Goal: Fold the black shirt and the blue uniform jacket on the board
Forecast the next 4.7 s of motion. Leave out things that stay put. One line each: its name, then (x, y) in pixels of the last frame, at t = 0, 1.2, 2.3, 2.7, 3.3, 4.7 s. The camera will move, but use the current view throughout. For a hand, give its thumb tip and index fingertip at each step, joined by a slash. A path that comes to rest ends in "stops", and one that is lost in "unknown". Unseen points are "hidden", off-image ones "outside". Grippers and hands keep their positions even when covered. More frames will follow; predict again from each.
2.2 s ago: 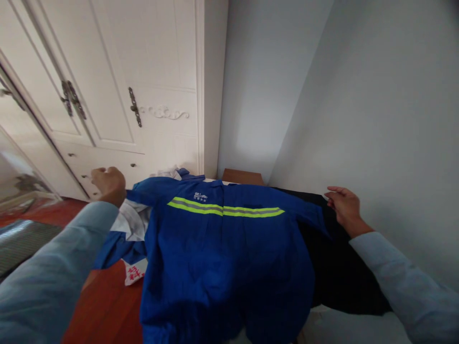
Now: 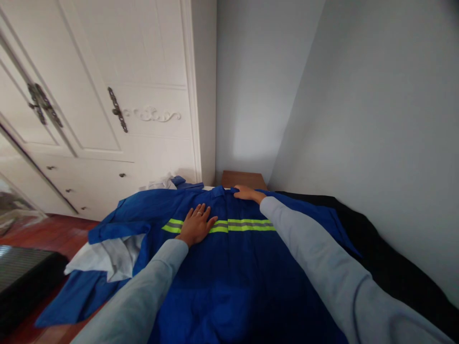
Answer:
blue uniform jacket with reflective stripe: (229, 268) (230, 254) (230, 257) stops
right hand: (235, 194)/(233, 193) (255, 203)/(254, 193) (324, 202)/(325, 203) (319, 195)/(323, 190) (256, 255)/(248, 237) (286, 307)/(281, 275)

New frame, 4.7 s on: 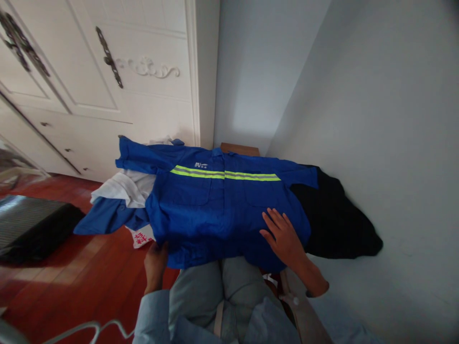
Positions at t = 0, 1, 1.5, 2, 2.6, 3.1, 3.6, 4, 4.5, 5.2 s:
left hand: (166, 242)/(165, 245) (152, 258)/(154, 264) (163, 259)/(151, 258) (216, 219)/(209, 206) (239, 187)/(233, 177) (240, 187)/(233, 176) (240, 187)/(233, 176) (240, 187)/(233, 180) (239, 181)/(229, 164) (239, 186)/(235, 178)
right hand: (260, 230)/(260, 214) (292, 259)/(282, 257) (283, 264)/(283, 262) (280, 277)/(283, 284) (313, 186)/(311, 182) unknown

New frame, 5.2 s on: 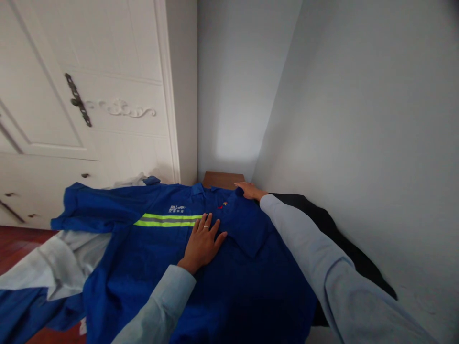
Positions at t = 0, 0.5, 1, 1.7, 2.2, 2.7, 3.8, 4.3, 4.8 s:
blue uniform jacket with reflective stripe: (204, 262) (204, 261) (205, 262) (202, 260) (201, 260) (205, 261) (202, 268) (188, 276) (183, 278)
left hand: (224, 234)/(219, 221) (225, 235)/(219, 221) (225, 235)/(219, 221) (204, 218)/(206, 214) (85, 196)/(67, 203) (140, 195)/(140, 191) (116, 252)/(122, 242) (116, 244)/(117, 235) (107, 247)/(115, 240)
right hand: (244, 193)/(234, 185) (247, 187)/(239, 183) (237, 200)/(237, 191) (238, 203)/(239, 195) (237, 203)/(239, 196) (238, 204)/(239, 197) (238, 203)/(240, 198) (169, 238)/(166, 220) (159, 238)/(150, 235)

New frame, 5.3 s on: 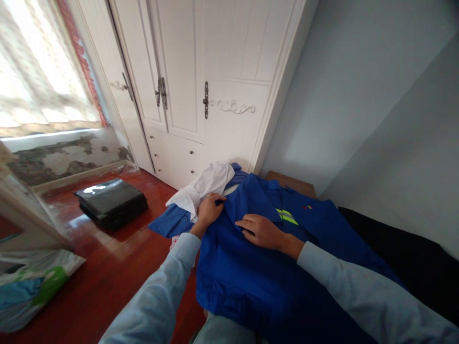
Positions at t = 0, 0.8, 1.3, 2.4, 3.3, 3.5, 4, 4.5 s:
blue uniform jacket with reflective stripe: (265, 250) (261, 242) (259, 238) (278, 258) (275, 263) (274, 263) (270, 262) (273, 263)
left hand: (220, 205)/(226, 200) (221, 196)/(219, 197) (220, 196)/(219, 198) (244, 206)/(240, 196) (256, 222)/(253, 207) stops
right hand: (242, 231)/(234, 227) (240, 187)/(240, 182) (239, 184)/(241, 178) (286, 227)/(287, 214) (284, 235)/(285, 221) (295, 214)/(289, 203) (299, 203)/(292, 190) (311, 214)/(297, 204)

